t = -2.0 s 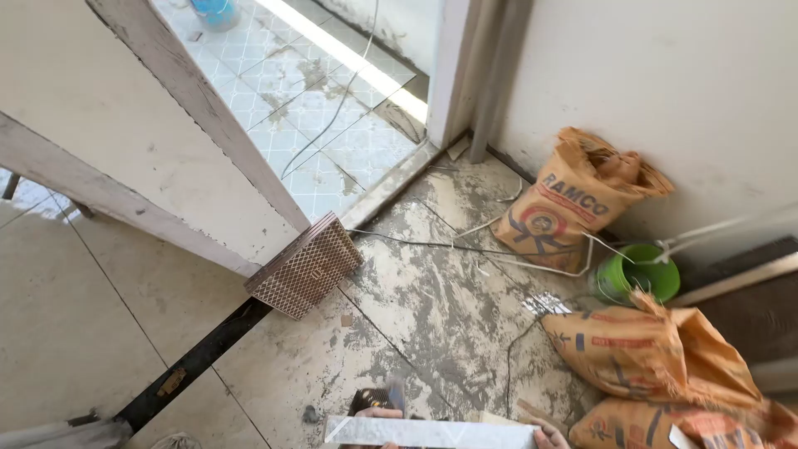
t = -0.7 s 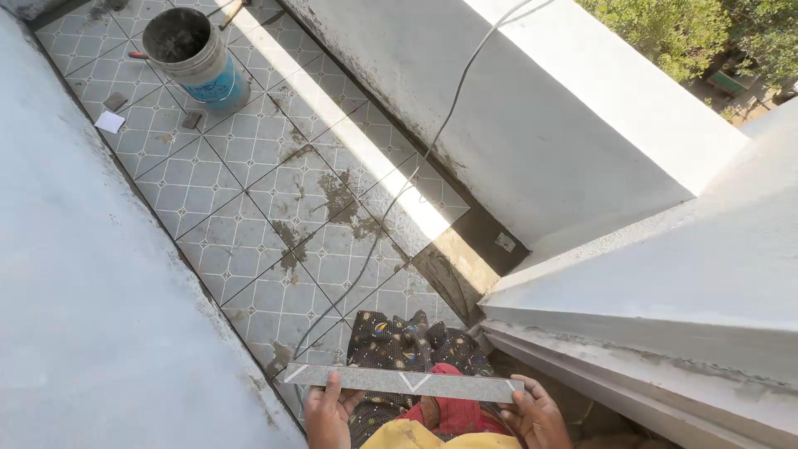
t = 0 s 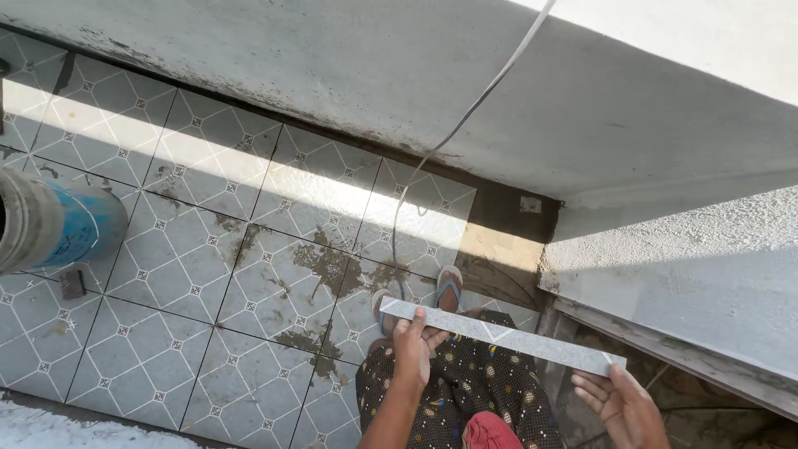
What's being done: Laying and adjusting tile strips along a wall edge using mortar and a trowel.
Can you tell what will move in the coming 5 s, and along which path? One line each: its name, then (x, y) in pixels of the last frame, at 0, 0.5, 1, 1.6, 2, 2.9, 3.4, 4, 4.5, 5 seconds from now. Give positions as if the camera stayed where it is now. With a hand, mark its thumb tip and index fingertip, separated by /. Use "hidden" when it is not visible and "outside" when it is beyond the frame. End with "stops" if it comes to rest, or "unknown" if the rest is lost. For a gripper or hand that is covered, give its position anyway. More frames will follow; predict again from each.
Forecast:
narrow grey tile strip: (501, 337) (511, 224) (436, 176) (432, 168) stops
left hand: (416, 309)/(424, 311) (371, 231)/(367, 231) (392, 169)/(390, 163) (384, 155)/(386, 154) (387, 159)/(386, 156) (389, 160)/(386, 154) stops
right hand: (608, 371)/(593, 360) (577, 258)/(572, 261) (499, 199)/(496, 198) (486, 189)/(486, 190) (482, 191)/(483, 190) (481, 190)/(483, 189) (482, 188)/(482, 187) (484, 188)/(485, 189) stops

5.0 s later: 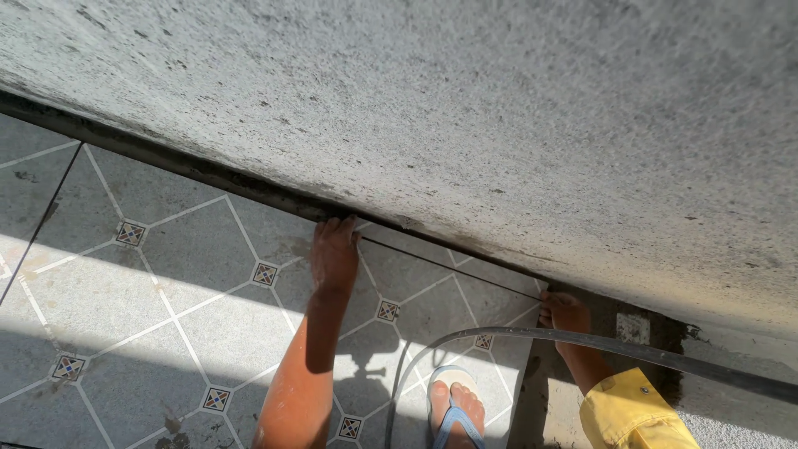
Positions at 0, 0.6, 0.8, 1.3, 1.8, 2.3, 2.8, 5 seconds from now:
grey electrical cable: (489, 331) (489, 331) (489, 331) (489, 331) (489, 331) (489, 331) (489, 331) (758, 203)
left hand: (358, 235)/(351, 215) (356, 235)/(353, 219) (355, 236)/(352, 221) (357, 234)/(353, 220) (358, 235)/(354, 220) (357, 234)/(353, 221) (342, 251)/(340, 228) unknown
right hand: (546, 296)/(542, 295) (545, 296)/(542, 296) (545, 294)/(544, 295) (546, 291)/(545, 293) (549, 293)/(546, 295) (546, 293)/(545, 295) (544, 309)/(544, 307) outside

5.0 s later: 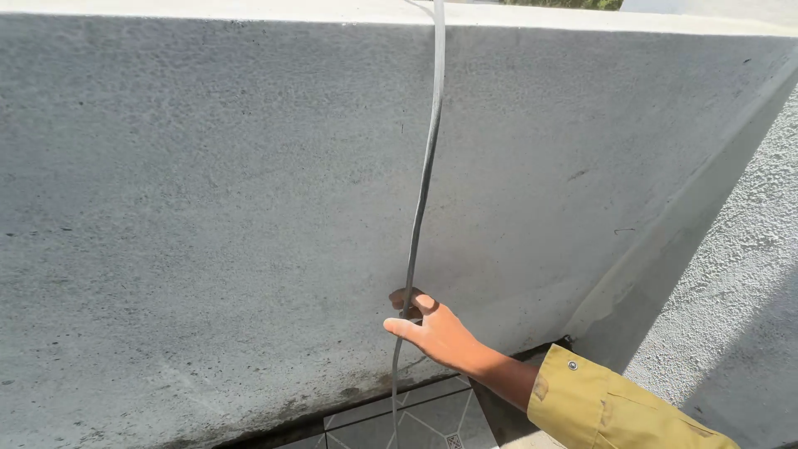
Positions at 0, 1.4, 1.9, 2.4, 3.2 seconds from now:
narrow grey tile strip: (397, 402) (397, 402) (397, 402) (399, 407) outside
grey electrical cable: (409, 293) (573, 396) stops
right hand: (395, 326)/(405, 299) (625, 365)/(628, 355) (471, 393)/(471, 395) (468, 388)/(471, 389) (489, 432)/(492, 436)

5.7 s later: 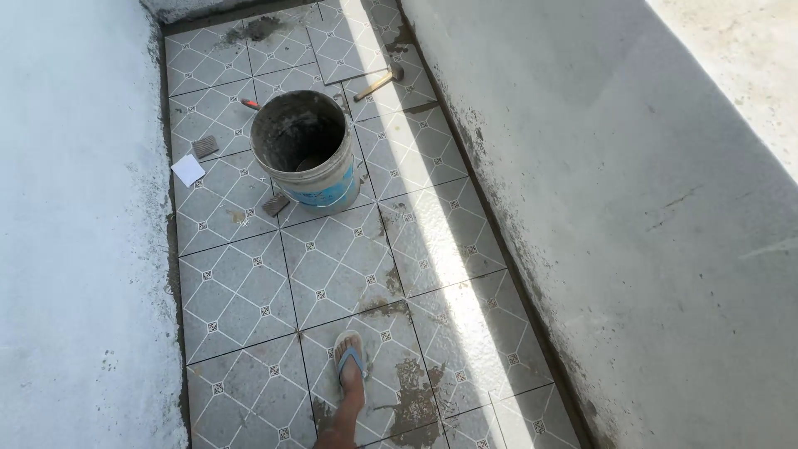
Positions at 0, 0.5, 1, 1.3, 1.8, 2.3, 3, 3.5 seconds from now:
trowel with orange handle: (252, 105) (252, 105) (252, 105) (252, 105) (252, 105) (280, 125) hidden hidden
ribbed mortar-coated mug: (308, 163) (308, 163) (308, 163) (308, 163) hidden hidden (311, 150) (316, 182)

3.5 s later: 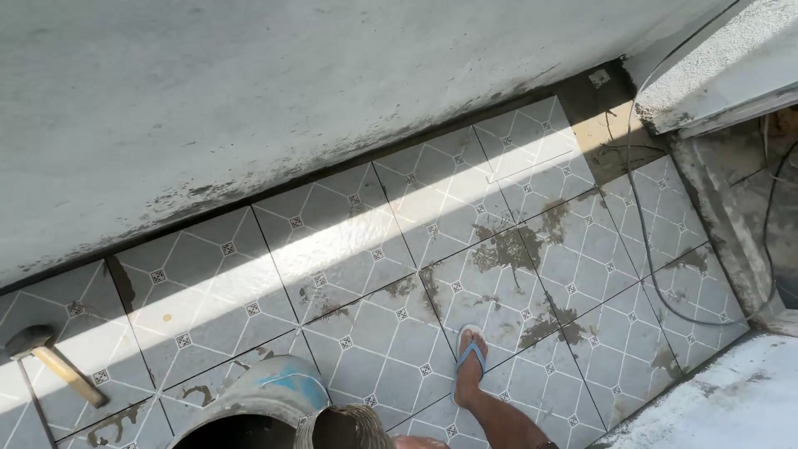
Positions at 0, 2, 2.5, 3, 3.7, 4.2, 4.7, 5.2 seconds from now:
trowel with orange handle: hidden hidden hidden hidden (450, 193) (494, 157) (546, 114) (523, 101)
ribbed mortar-coated mug: (343, 432) (547, 99) (580, 88) (562, 94) (534, 93) (486, 154) (479, 164) (479, 164)
right hand: (396, 442)/(414, 434) (540, 102)/(553, 95) (570, 89)/(584, 84) (557, 96)/(570, 91) (537, 103)/(544, 96) (505, 155)/(505, 151) (549, 144)/(528, 154) (537, 115)/(535, 109)

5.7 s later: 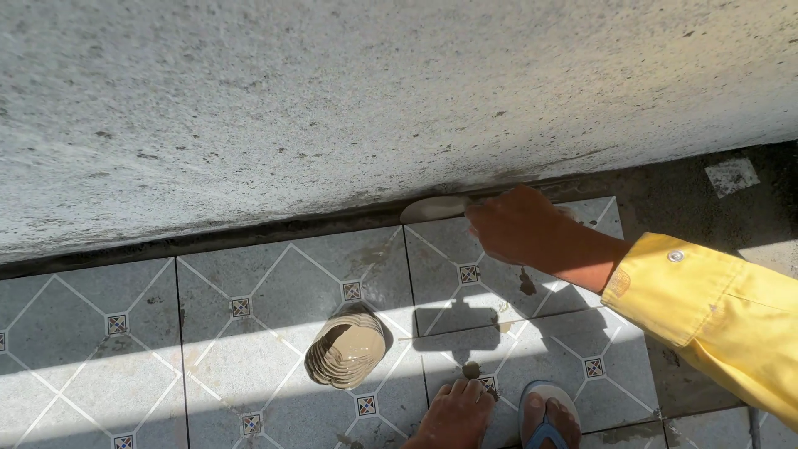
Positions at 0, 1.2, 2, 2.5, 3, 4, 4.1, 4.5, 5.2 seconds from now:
narrow grey tile strip: (519, 333) (519, 333) (519, 333) (519, 333) (533, 325) (535, 215) (528, 210) (513, 199) (506, 200)
trowel with orange handle: (446, 208) (713, 176) (545, 198) (689, 286) (598, 413) (620, 387) stops
left hand: (485, 420)/(482, 402) (490, 412)/(487, 384) (474, 401)/(469, 392) (474, 367)/(476, 334) (464, 354)/(460, 331) (436, 236)/(420, 226) (415, 228)/(411, 223) (390, 222)/(390, 217) (403, 228)/(390, 217)
right hand: (474, 231)/(485, 221) (725, 218)/(742, 203) (573, 235)/(578, 220) (679, 336)/(688, 345) (627, 405)/(633, 400) (643, 200)/(633, 201) (642, 196)/(633, 196) (621, 182)/(615, 181) (605, 186)/(603, 183)

